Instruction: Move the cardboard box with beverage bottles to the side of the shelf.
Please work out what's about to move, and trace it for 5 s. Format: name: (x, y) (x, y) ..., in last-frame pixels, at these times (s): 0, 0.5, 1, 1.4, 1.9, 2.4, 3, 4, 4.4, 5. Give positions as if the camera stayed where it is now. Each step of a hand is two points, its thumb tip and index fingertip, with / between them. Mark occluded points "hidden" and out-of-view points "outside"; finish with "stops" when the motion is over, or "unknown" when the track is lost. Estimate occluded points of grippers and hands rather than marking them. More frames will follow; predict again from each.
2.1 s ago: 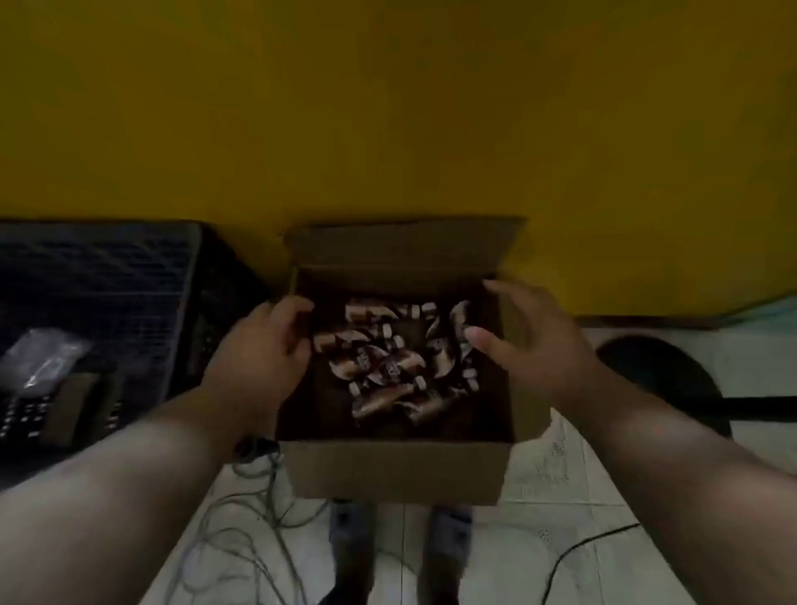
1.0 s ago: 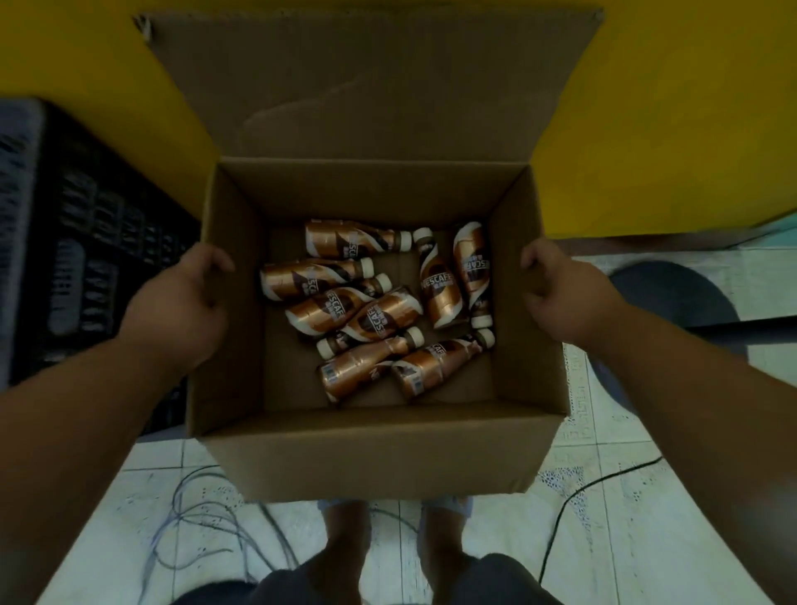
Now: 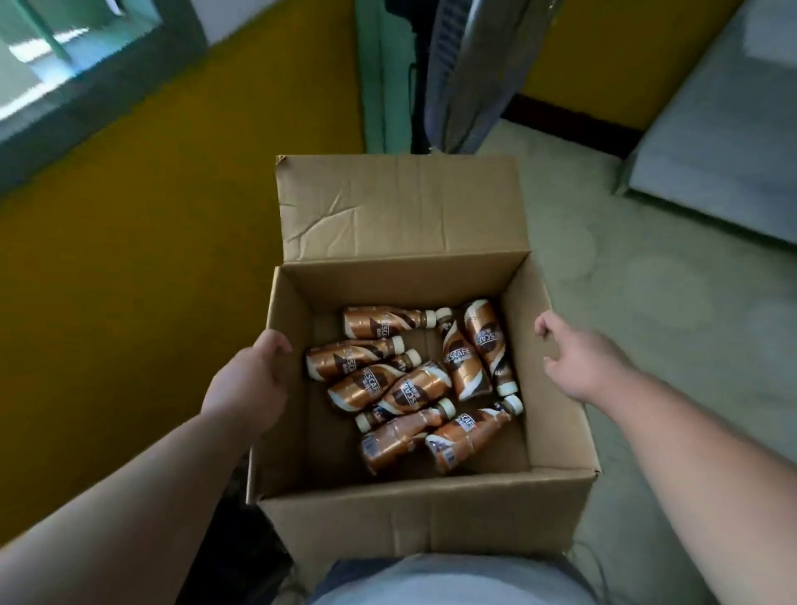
open cardboard box: (417, 380) (683, 393) outside outside outside outside outside outside outside outside
left hand: (270, 383)/(288, 344) (546, 312)/(578, 290) (744, 221)/(781, 219) outside outside outside outside outside outside outside
right hand: (549, 356)/(545, 333) outside outside outside outside outside outside outside outside outside

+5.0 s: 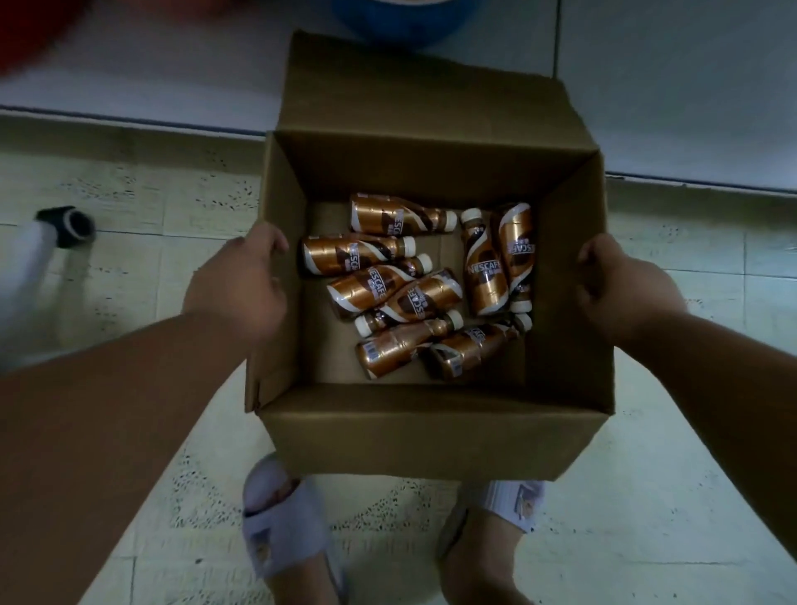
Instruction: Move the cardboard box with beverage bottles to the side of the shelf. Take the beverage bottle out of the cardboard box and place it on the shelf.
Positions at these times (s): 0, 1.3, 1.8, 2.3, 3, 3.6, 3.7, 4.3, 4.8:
brown Nescafe bottle: (352, 253) (356, 254) (453, 130) hidden hidden hidden hidden hidden hidden
left hand: (273, 281)/(282, 242) (385, 250)/(379, 234) (513, 83)/outside unknown
right hand: (584, 288)/(584, 261) (456, 236)/(469, 202) unknown

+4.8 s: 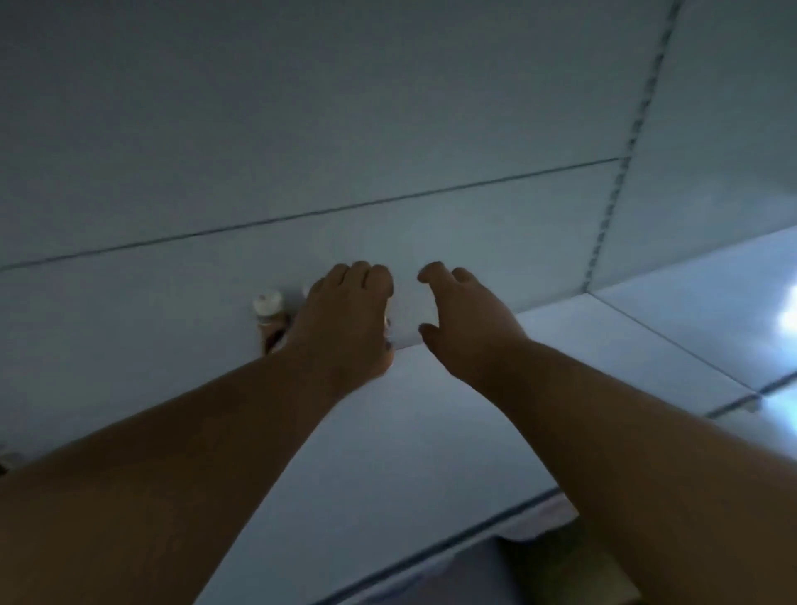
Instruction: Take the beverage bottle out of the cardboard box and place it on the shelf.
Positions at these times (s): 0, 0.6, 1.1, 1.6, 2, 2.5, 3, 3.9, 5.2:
brown Nescafe bottle: hidden hidden outside outside outside (552, 526) (443, 356) (376, 293) (376, 293)
brown Nescafe bottle: outside outside outside outside outside (641, 525) (507, 359) (440, 303) (440, 303)
left hand: (379, 332)/(381, 296) outside outside outside outside (601, 535)/(586, 466) (473, 325)/(475, 288) (449, 325)/(443, 288) outside
right hand: (423, 324)/(418, 275) outside outside outside outside (637, 476)/(681, 468) (489, 283)/(511, 283) (472, 274)/(483, 242) outside

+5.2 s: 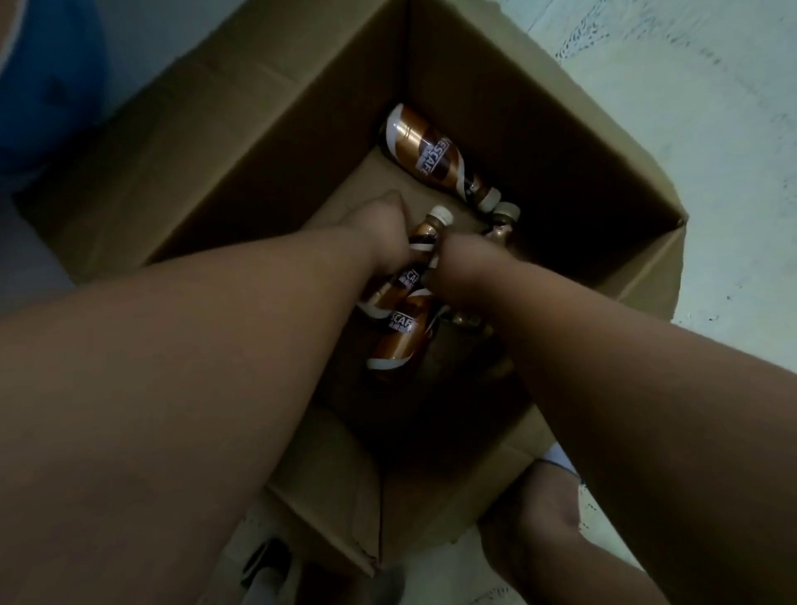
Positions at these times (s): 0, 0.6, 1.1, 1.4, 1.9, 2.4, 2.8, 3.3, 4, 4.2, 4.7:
brown Nescafe bottle: (401, 272) (362, 266) hidden hidden hidden hidden hidden hidden hidden hidden hidden
brown Nescafe bottle: (488, 256) (488, 256) (488, 256) (488, 256) (488, 256) (488, 256) (488, 256) (488, 256) (471, 245) (472, 238) (427, 263)
left hand: (426, 254)/(407, 219) (373, 284)/(361, 231) unknown
right hand: (430, 278)/(434, 268) (402, 301)/(414, 281) unknown

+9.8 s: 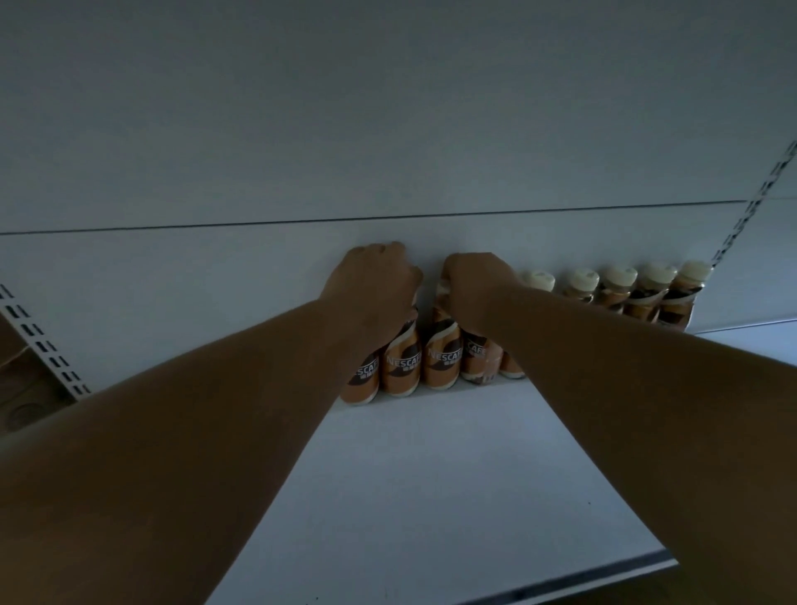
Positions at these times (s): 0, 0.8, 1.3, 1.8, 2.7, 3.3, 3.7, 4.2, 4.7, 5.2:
brown Nescafe bottle: (401, 355) (412, 380) (412, 380) (412, 380) (412, 380) hidden hidden hidden hidden hidden
brown Nescafe bottle: (442, 347) (445, 363) (445, 363) (445, 363) (445, 363) (445, 363) hidden hidden hidden hidden
brown Nescafe bottle: (481, 355) (481, 355) (489, 343) (487, 349) (482, 347) (494, 368) stops
brown Nescafe bottle: (513, 362) (522, 351) (525, 337) (526, 339) (523, 339) (531, 348) stops
brown Nescafe bottle: (580, 287) (580, 287) (580, 287) (580, 287) (580, 287) (580, 287) (600, 338) (591, 340) stops
brown Nescafe bottle: (614, 291) (614, 291) (614, 291) (614, 291) (614, 291) (614, 291) (624, 331) (624, 334) (611, 331) (616, 328)
left hand: (418, 300)/(405, 284) (469, 288)/(475, 280) (506, 281)/(509, 273) (516, 300)/(503, 280) (505, 297)/(489, 276) (553, 285)/(553, 258) (604, 278)/(604, 270) (596, 284)/(580, 273) (588, 281)/(572, 275) (592, 279)/(582, 266)
right hand: (443, 289)/(447, 277) (499, 290)/(500, 276) (545, 282)/(541, 268) (543, 281)/(530, 273) (536, 286)/(518, 269) (598, 275)/(585, 248) (624, 287)/(609, 270) (626, 286)/(618, 268) (612, 279)/(600, 263) (615, 286)/(617, 250)

